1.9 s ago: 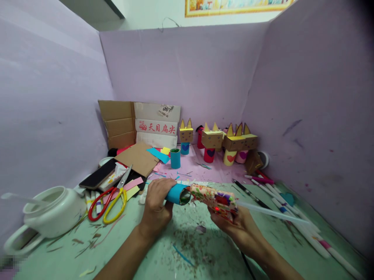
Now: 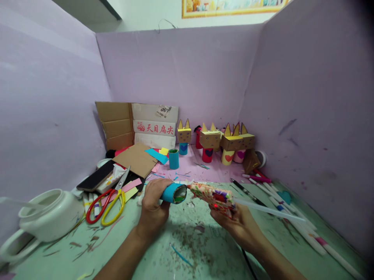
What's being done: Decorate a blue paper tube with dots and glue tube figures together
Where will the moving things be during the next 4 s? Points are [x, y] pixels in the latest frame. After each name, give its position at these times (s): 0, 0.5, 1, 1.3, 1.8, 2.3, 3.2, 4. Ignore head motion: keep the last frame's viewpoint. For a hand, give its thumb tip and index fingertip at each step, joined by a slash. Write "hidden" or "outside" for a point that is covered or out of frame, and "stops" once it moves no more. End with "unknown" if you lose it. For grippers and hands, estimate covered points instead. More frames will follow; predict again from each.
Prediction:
colorful hot glue gun: [215, 198] [215, 198] [215, 198] [216, 198] [221, 195] [224, 185] [204, 203] [206, 206]
left hand: [168, 192]/[174, 184] [168, 192]/[174, 184] [168, 192]/[174, 184] [169, 193]/[174, 184] [172, 193]/[173, 183] [179, 199]/[173, 185] [172, 194]/[171, 182] [168, 193]/[173, 186]
right hand: [209, 209]/[216, 217] [208, 211]/[212, 216] [211, 211]/[219, 220] [212, 211]/[220, 220] [213, 208]/[217, 215] [217, 196]/[219, 207] [200, 217]/[194, 218] [201, 221]/[201, 230]

